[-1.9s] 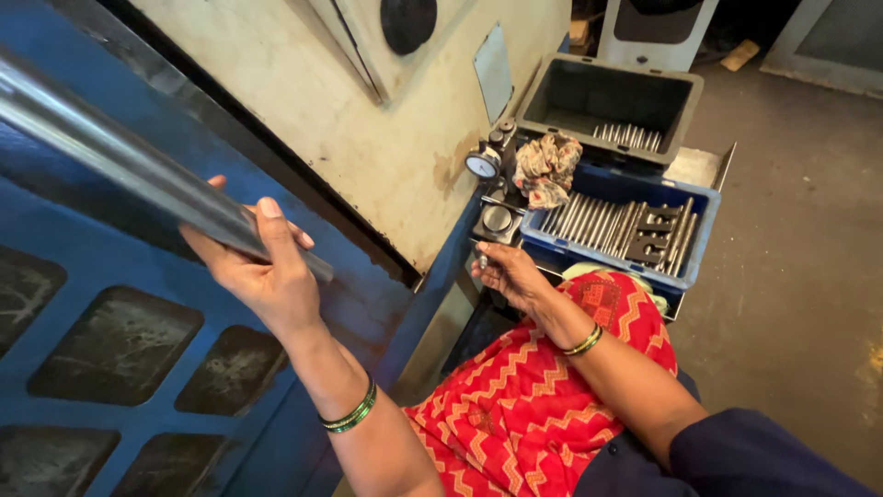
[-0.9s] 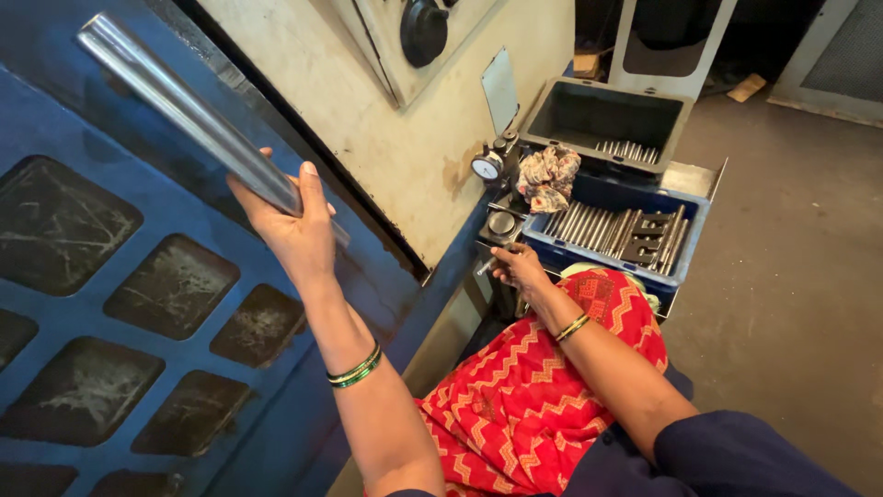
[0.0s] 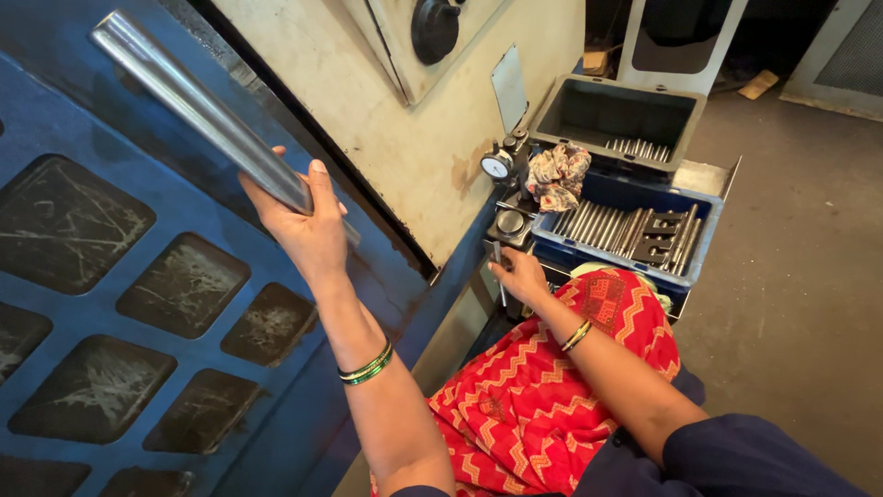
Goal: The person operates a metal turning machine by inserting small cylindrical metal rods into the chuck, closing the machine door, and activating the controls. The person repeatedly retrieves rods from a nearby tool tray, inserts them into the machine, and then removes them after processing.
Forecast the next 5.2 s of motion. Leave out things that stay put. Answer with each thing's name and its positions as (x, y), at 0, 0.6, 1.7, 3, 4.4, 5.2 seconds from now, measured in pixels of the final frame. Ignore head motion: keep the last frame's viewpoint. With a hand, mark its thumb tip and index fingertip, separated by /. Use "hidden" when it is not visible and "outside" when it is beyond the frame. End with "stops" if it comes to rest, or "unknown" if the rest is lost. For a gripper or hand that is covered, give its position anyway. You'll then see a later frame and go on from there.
blue sliding machine door with steel handle: (196, 260) (196, 260) (196, 260) (196, 260) outside outside
small steel rod: (499, 273) (481, 273) (478, 271) (478, 273) (461, 312) (372, 443)
left hand: (319, 163)/(278, 150) (317, 161)/(280, 151) (317, 162)/(275, 149) (318, 164)/(276, 149) outside outside
right hand: (483, 261)/(487, 251) (472, 280)/(479, 268) (471, 280)/(477, 269) (472, 282)/(478, 269) (458, 321)/(458, 305) (378, 443)/(371, 442)

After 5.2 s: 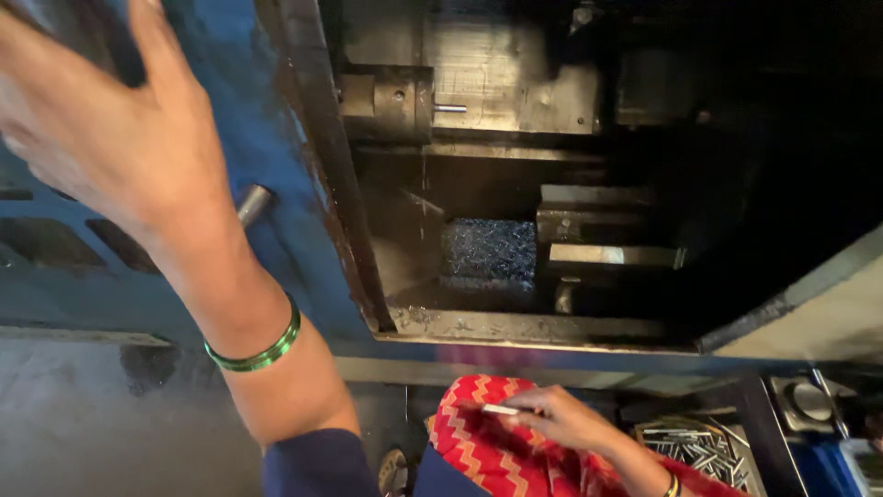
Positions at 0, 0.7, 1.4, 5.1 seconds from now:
blue sliding machine door with steel handle: (145, 186) (185, 139) stops
small steel rod: (505, 410) (457, 115) (524, 124) (441, 113)
small steel rod: (448, 108) (448, 108) (485, 145) (445, 159)
left hand: (156, 37)/outside (110, 40)/(161, 145) (124, 95)/(152, 156) (144, 114)/(151, 181)
right hand: (513, 420)/(502, 406) (457, 122)/(452, 119) (525, 106)/(504, 123) (421, 173)/(469, 112)

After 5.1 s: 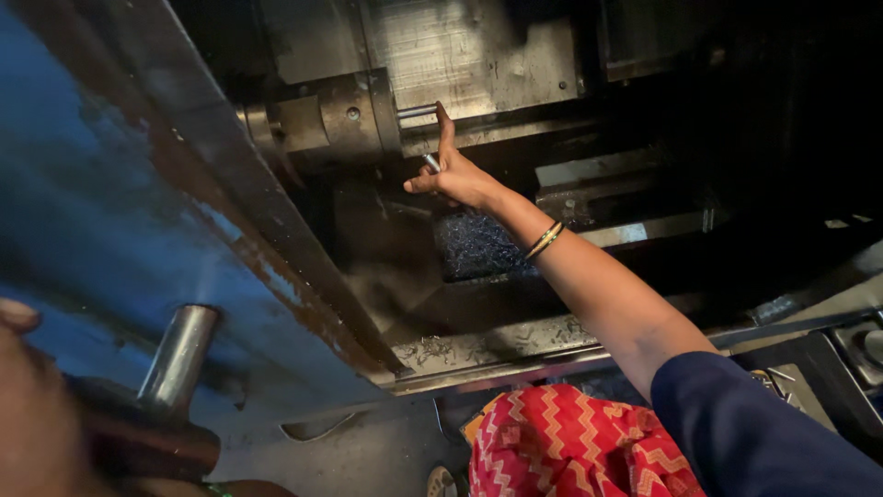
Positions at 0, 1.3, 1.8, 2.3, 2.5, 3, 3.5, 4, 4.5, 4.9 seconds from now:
blue sliding machine door with steel handle: (117, 242) outside (175, 365) outside outside outside outside stops
small steel rod: (417, 110) (449, 113) (449, 113) hidden hidden hidden hidden hidden hidden hidden
small steel rod: (433, 164) (710, 40) outside hidden outside outside outside outside outside outside
left hand: outside/(41, 333) outside unknown
right hand: (410, 188)/(449, 102) (589, 47)/outside unknown

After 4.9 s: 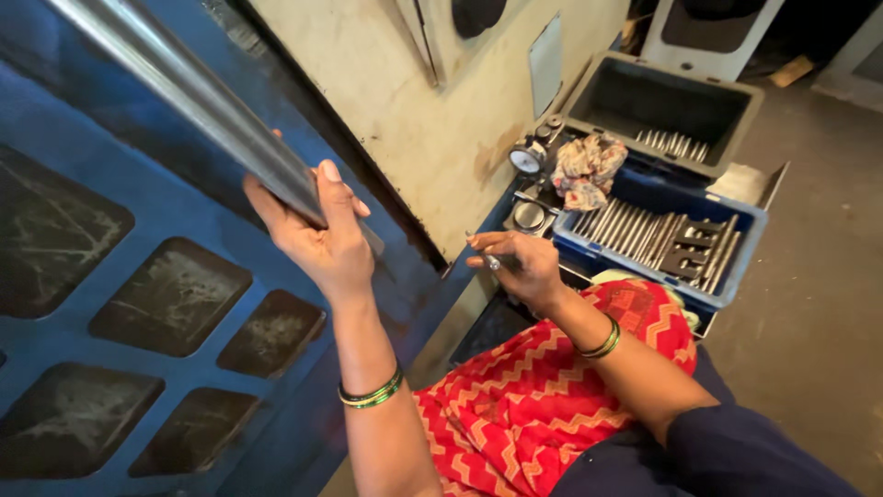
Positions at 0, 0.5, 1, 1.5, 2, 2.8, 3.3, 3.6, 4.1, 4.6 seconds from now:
small steel rod: (486, 255) (466, 285) (469, 286) (474, 276) (570, 228) (481, 289) (477, 289) (477, 284) (474, 287) (541, 201)
left hand: (329, 169)/(268, 140) (309, 178)/(248, 154) (316, 178)/(257, 160) (319, 175)/(265, 155) (317, 173)/(254, 153) (486, 292)/(475, 287) (430, 293)/(431, 287) (408, 302)/(406, 298) (436, 315)/(434, 311) (350, 192)/(266, 183)
right hand: (477, 257)/(490, 251) (460, 290)/(465, 278) (458, 291)/(470, 280) (484, 289)/(476, 272) (572, 235)/(571, 219) (475, 290)/(478, 281) (468, 297)/(468, 281) (466, 290)/(469, 278) (467, 291)/(466, 280) (530, 208)/(536, 200)

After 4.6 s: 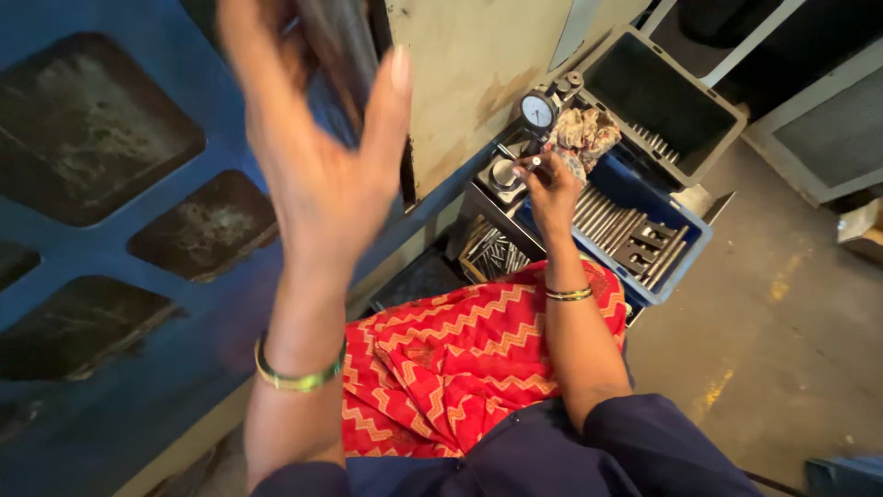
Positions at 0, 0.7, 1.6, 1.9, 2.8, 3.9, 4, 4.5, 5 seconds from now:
small steel rod: (528, 162) (523, 158) (523, 151) (523, 148) (493, 161) (649, 231) (654, 227) (507, 238) (465, 264)
dark notched snap gauge plate: (651, 237) (651, 237) (651, 237) (651, 237) (651, 237) (646, 241) (649, 239) (495, 217) (436, 259)
left hand: (393, 68)/(279, 9) (387, 14)/(354, 35) (389, 25)/(358, 40) (391, 25)/(356, 37) (370, 27)/(333, 28) (357, 121)/(249, 73) (365, 125)/(253, 75) (388, 223)/(353, 183) (417, 266)/(422, 266)
right hand: (515, 166)/(523, 159) (504, 168)/(513, 160) (501, 165)/(515, 150) (503, 158)/(517, 148) (490, 176)/(498, 174) (648, 246)/(665, 225) (645, 240)/(666, 220) (496, 242)/(509, 200) (454, 274)/(453, 234)

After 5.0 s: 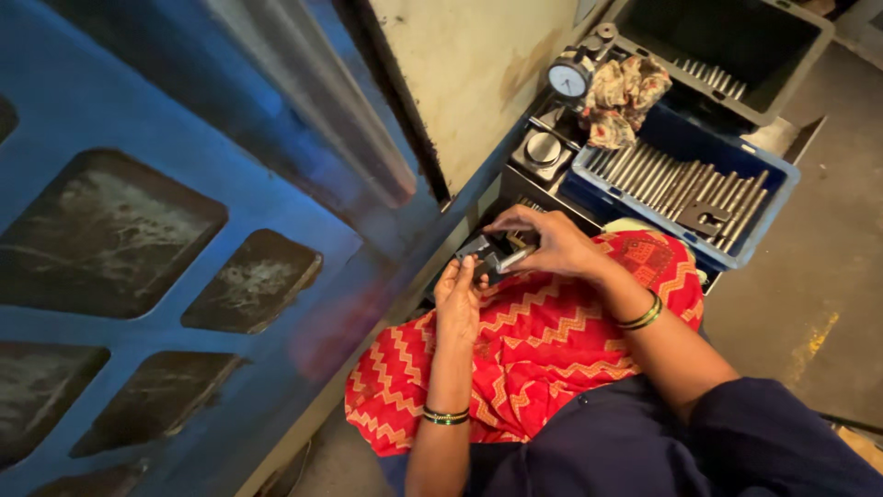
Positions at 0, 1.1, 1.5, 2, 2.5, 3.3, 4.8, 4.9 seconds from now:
small steel rod: (516, 257) (481, 268) (475, 268) (468, 271) (463, 267) (471, 269) (512, 257) (554, 214)
dark notched snap gauge plate: (484, 254) (474, 274) (471, 272) (466, 276) (462, 274) (464, 278) (531, 277) (600, 238)
left hand: (467, 260)/(471, 259) (466, 274)/(469, 267) (464, 275)/(468, 270) (458, 275)/(464, 273) (455, 279)/(458, 275) (455, 268)/(461, 265) (475, 289)/(480, 267) (478, 295)/(481, 273)
right hand: (506, 269)/(499, 227) (503, 270)/(494, 257) (501, 272)/(490, 258) (494, 274)/(482, 261) (493, 274)/(479, 259) (485, 281)/(480, 267) (508, 270)/(512, 265) (554, 231)/(556, 225)

